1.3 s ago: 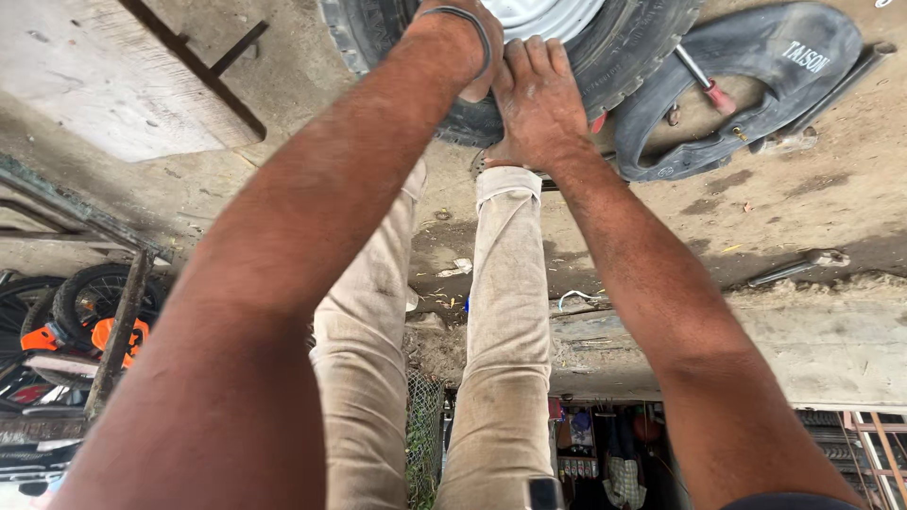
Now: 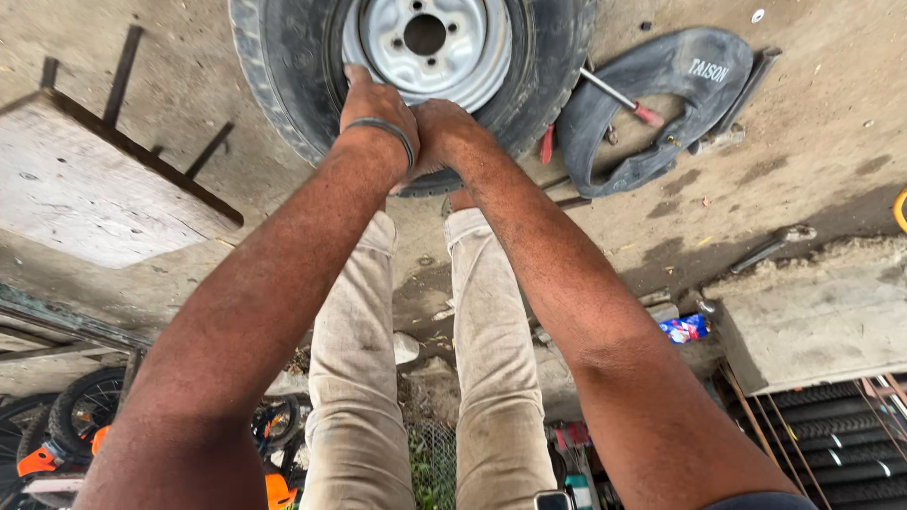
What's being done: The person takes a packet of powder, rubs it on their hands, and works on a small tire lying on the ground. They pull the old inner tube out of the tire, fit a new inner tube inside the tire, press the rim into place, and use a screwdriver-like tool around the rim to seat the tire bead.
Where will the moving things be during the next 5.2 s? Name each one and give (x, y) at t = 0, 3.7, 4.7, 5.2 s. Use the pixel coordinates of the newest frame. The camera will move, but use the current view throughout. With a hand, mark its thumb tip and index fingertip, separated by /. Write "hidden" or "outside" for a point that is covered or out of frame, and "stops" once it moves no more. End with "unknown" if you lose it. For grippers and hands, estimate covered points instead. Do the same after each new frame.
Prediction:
long red-handled screwdriver: (626, 102) (620, 102) (582, 63) (503, 134)
left hand: (383, 179)/(384, 135) (409, 50)/(404, 49) (414, 76)/(418, 60) (411, 65)/(425, 33)
right hand: (407, 190)/(413, 145) (571, 100)/(593, 80) (536, 84)/(566, 76) (420, 166)/(457, 108)

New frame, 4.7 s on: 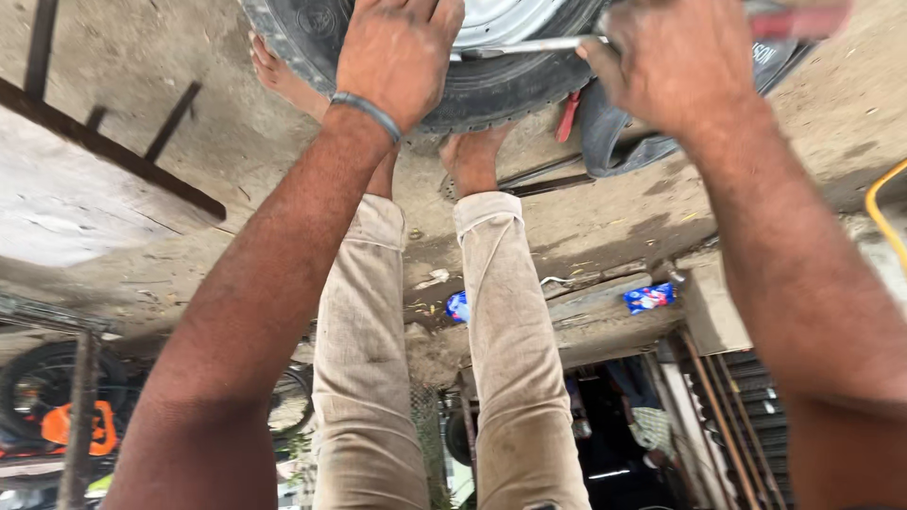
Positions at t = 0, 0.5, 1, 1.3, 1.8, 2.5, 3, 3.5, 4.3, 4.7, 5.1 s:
long red-handled screwdriver: (652, 37) (569, 128) (448, 192) (497, 180) (510, 219) (498, 101) (423, 98) (425, 20) (588, 103) (577, 137) (645, 79)
small black tire with silver rim: (461, 17) (471, 21) (501, 0) outside stops
left hand: (437, 34)/(443, 13) (434, 19)/outside unknown
right hand: (585, 55)/(619, 47) (453, 157)/(505, 87) (431, 239)/(416, 189) (502, 238)/(485, 218) (524, 273)/(506, 254) (494, 61)/(523, 41) (485, 17)/(463, 29) outside (546, 110)/(559, 112) (561, 165)/(563, 158) (664, 99)/(661, 82)

